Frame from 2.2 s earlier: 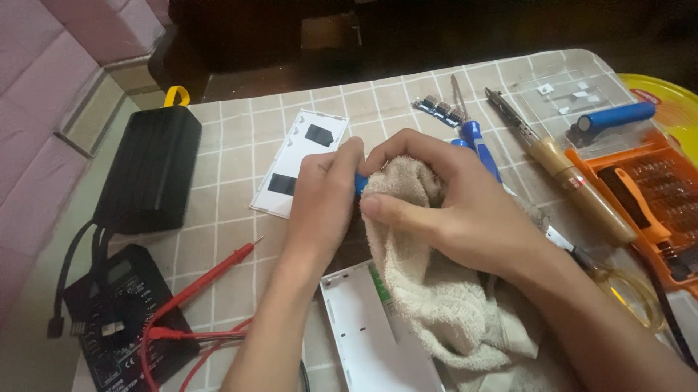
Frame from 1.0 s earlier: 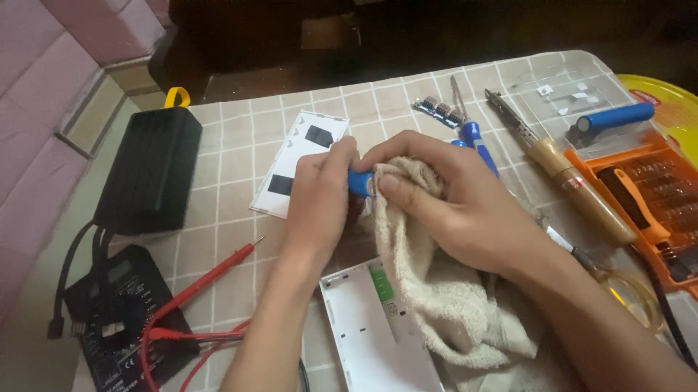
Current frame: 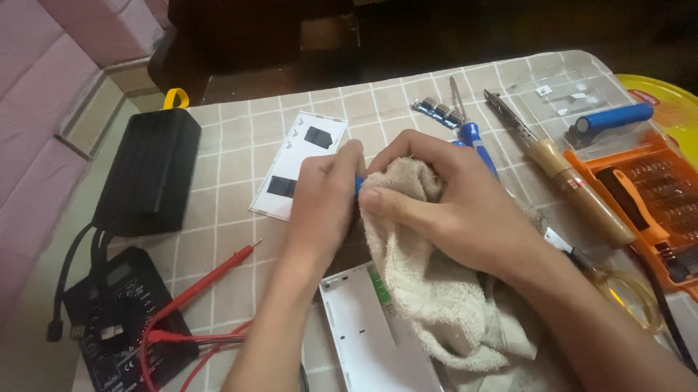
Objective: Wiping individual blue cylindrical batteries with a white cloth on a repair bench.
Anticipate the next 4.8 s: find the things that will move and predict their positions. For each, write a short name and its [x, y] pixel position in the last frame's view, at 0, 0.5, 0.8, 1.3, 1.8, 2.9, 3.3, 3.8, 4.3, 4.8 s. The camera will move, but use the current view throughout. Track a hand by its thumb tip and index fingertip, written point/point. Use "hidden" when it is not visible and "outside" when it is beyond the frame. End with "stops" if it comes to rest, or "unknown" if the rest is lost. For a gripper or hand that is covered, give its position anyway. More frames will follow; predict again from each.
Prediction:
right hand: [364, 196]/[375, 188] [367, 199]/[357, 177] [369, 180]/[370, 182] [371, 182]/[369, 181] [368, 185]/[369, 182] [371, 181]/[370, 184] [370, 183]/[369, 183] [369, 201]/[367, 185] [376, 177]/[362, 172] [368, 190]/[364, 180]

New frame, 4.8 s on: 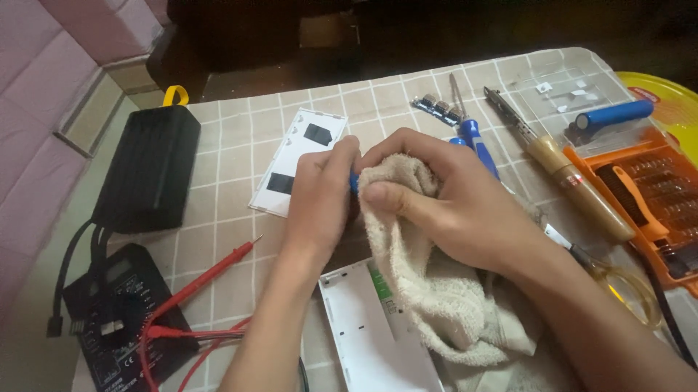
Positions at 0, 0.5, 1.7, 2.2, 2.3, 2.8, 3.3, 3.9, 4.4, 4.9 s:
right hand: [367, 189]/[363, 179] [377, 183]/[353, 171] [370, 185]/[358, 179] [368, 192]/[362, 179] [366, 191]/[361, 178] [373, 179]/[354, 171] [370, 172]/[368, 180] [367, 176]/[362, 177] [364, 188]/[369, 184] [368, 194]/[368, 185]

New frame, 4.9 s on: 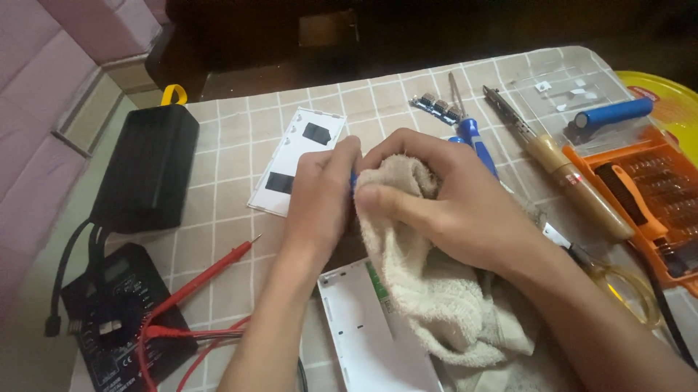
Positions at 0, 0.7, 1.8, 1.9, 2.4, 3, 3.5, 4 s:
right hand: [366, 193]/[366, 184] [364, 175]/[364, 178] [365, 179]/[357, 175] [367, 173]/[355, 171] [364, 201]/[359, 181] [362, 201]/[359, 179] [365, 182]/[357, 170] [381, 185]/[352, 173]

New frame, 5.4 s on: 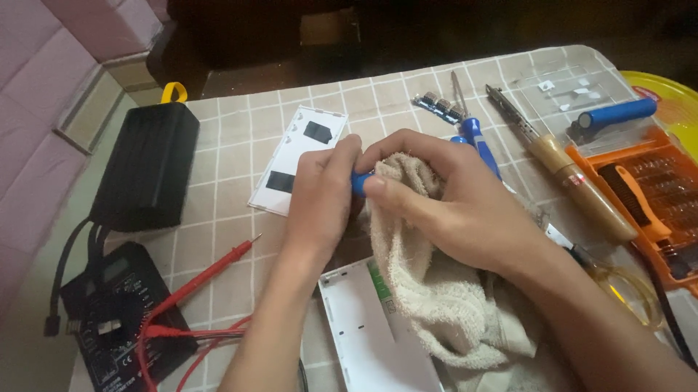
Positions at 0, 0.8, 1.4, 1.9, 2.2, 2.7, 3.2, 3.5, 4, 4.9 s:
white terry cloth: [445, 279] [445, 279] [442, 277] [437, 278] [445, 279] [440, 277] [438, 279] [439, 280] [441, 281] [455, 268]
blue cylindrical battery: [360, 183] [358, 182] [354, 181] [353, 181] [357, 183] [355, 185] [352, 183] [351, 182] [352, 180] [378, 135]
left hand: [358, 148]/[337, 181] [357, 143]/[337, 180] [357, 146]/[331, 179] [358, 149]/[329, 179] [357, 145]/[335, 180] [364, 139]/[342, 183] [363, 144]/[336, 181] [355, 146]/[330, 178] [354, 144]/[327, 178] [318, 112]/[365, 135]
right hand: [368, 182]/[359, 173] [380, 179]/[360, 167] [369, 179]/[359, 171] [358, 206]/[361, 180] [377, 170]/[360, 172] [371, 172]/[364, 178] [364, 172]/[366, 179] [363, 188]/[352, 176] [365, 185]/[352, 172] [407, 117]/[410, 125]

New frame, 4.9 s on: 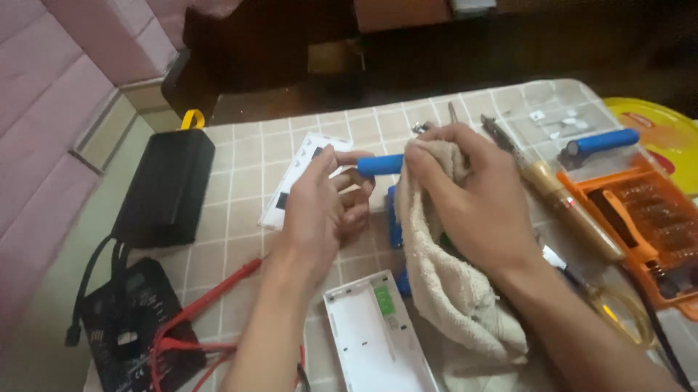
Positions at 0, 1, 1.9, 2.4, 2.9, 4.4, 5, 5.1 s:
white terry cloth: [453, 285] [466, 236] [442, 318] [560, 287] [457, 337] [498, 356] [486, 341] [473, 328]
blue cylindrical battery: [383, 166] [486, 76] [327, 175] [349, 247] [360, 313] hidden hidden hidden
blue cylindrical battery: [395, 216] [395, 216] [395, 216] [395, 216] hidden [388, 216] [352, 197] [350, 192]
left hand: [328, 145]/[370, 163] [242, 60]/[269, 83] [345, 183]/[347, 176] [351, 237]/[353, 183] [351, 224]/[362, 163] [392, 235]/[371, 261] [333, 245]/[325, 226] [335, 248]/[324, 200]
right hand: [408, 151]/[410, 157] [517, 88]/[514, 127] [372, 196]/[334, 163] [584, 91]/[525, 69] [401, 200]/[399, 190] [541, 231]/[504, 239] [531, 174]/[494, 163] [473, 155]/[444, 144]

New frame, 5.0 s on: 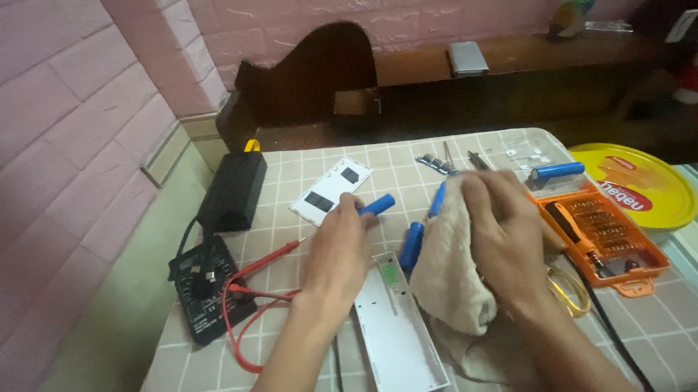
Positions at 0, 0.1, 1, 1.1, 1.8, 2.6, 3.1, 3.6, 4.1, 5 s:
white terry cloth: [454, 272] [447, 266] [436, 297] [437, 297] [445, 305] stops
blue cylindrical battery: [375, 207] [375, 201] hidden hidden [379, 221] [383, 222] [390, 219] hidden hidden [390, 223]
left hand: [366, 225]/[359, 219] [368, 222]/[362, 199] [389, 224]/[405, 226] [390, 224]/[404, 224] [395, 218]/[394, 217] [401, 221]/[397, 227] [383, 211]/[386, 211] [391, 212]/[389, 244] [400, 210]/[395, 234] [376, 202]/[386, 242]
right hand: [471, 177]/[457, 175] [443, 168]/[431, 165] [407, 217]/[397, 207] [403, 222]/[398, 208] [398, 236]/[395, 209] [396, 244]/[395, 214] [401, 233]/[393, 206] [396, 245]/[394, 217] [398, 244]/[390, 212] [398, 240]/[400, 213]

